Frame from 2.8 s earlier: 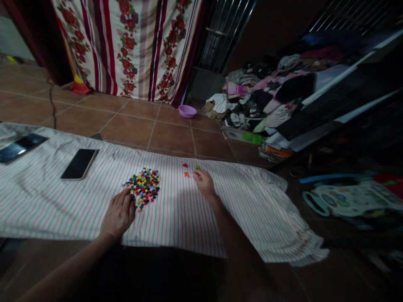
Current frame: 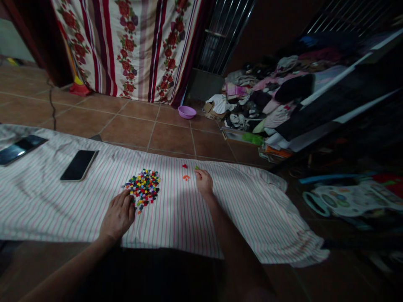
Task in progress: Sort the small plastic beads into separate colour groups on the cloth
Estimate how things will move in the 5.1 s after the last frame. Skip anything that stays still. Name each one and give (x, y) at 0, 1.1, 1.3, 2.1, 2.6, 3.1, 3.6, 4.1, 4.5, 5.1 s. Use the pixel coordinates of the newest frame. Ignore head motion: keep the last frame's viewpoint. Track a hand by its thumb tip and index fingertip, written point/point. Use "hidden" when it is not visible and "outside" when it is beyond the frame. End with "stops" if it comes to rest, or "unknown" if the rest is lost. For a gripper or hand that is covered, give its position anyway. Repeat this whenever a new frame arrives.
right hand: (197, 174)/(193, 172) (196, 180)/(194, 178) (195, 180)/(193, 178) (153, 200)/(149, 201) (155, 201)/(151, 197) (154, 200)/(150, 198) (156, 194)/(152, 192) (149, 193)/(145, 189) (148, 193)/(146, 192) (148, 193)/(147, 193)

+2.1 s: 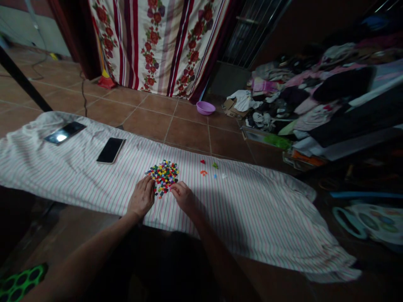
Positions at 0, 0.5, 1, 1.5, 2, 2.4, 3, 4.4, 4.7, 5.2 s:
tan-yellow bead: hidden hidden hidden hidden hidden (167, 181) (168, 180) (228, 169) (230, 167) (226, 166)
right hand: (172, 189)/(169, 190) (175, 191)/(171, 187) (174, 190)/(170, 187) (175, 184)/(172, 183) (169, 183)/(165, 179) (168, 183)/(167, 181) (168, 182)/(167, 183) (227, 171)/(225, 170) (230, 168)/(228, 167) (227, 169)/(224, 168)

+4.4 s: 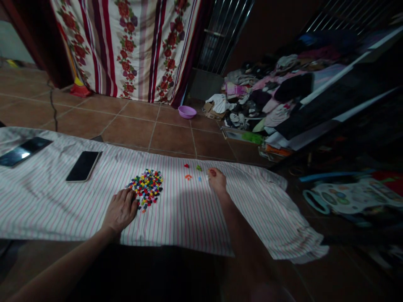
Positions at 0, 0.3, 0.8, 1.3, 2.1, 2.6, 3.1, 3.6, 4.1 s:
right hand: (209, 172)/(208, 171) (213, 168)/(211, 168) (210, 169)/(207, 168) (214, 169)/(211, 166) (170, 200)/(166, 199) (165, 191)/(161, 186) (164, 191)/(161, 188) (165, 190)/(161, 188) (167, 190)/(164, 186)

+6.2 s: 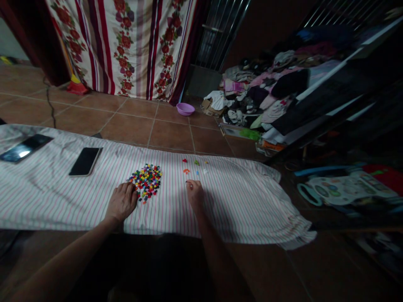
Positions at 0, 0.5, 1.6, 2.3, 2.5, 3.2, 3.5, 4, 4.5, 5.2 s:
black bead: (187, 181) (199, 179) (215, 182) stops
black bead: hidden hidden hidden hidden (158, 186) (161, 185) (170, 187) (212, 183) (216, 182) (216, 183)
right hand: (189, 184)/(187, 182) (201, 182)/(199, 180) (219, 183)/(217, 183) (166, 187)/(163, 186) (160, 188)/(157, 186) (164, 188)/(159, 185) (174, 191)/(169, 188) (214, 188)/(212, 184) (219, 185)/(217, 182) (220, 185)/(218, 182)

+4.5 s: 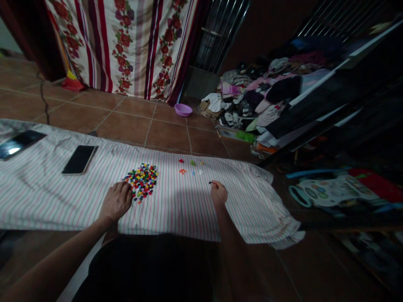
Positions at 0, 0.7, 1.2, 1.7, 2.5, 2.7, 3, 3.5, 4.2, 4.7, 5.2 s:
tan-yellow bead: hidden hidden hidden hidden (158, 175) (158, 176) (161, 177) (159, 178) (182, 180) (203, 170) (204, 164)
right hand: (214, 185)/(212, 182) (215, 185)/(213, 182) (196, 185)/(195, 182) (165, 178)/(160, 175) (160, 177)/(158, 176) (162, 178)/(160, 177) (163, 179)/(161, 177) (162, 181)/(159, 179) (183, 182)/(180, 180) (204, 172)/(203, 170) (207, 165)/(205, 165)

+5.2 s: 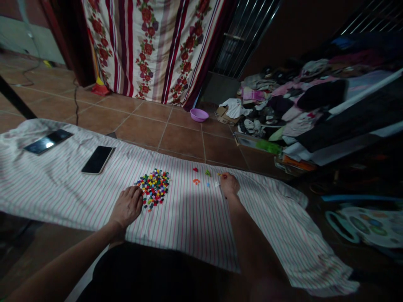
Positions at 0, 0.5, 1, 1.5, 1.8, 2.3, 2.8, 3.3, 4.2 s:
left hand: (142, 197)/(143, 193) (142, 197)/(143, 193) (140, 196)/(143, 190) (140, 188)/(144, 185) (147, 182)/(151, 175) (141, 202)/(147, 190) (143, 202)/(145, 192) (140, 200)/(143, 189) (137, 200)/(139, 193)
right hand: (224, 177)/(222, 176) (224, 178)/(221, 176) (179, 192)/(176, 187) (164, 192)/(158, 186) (169, 196)/(162, 189) (165, 201)/(161, 195) (166, 198)/(161, 195) (163, 200)/(159, 196) (164, 197)/(161, 191)

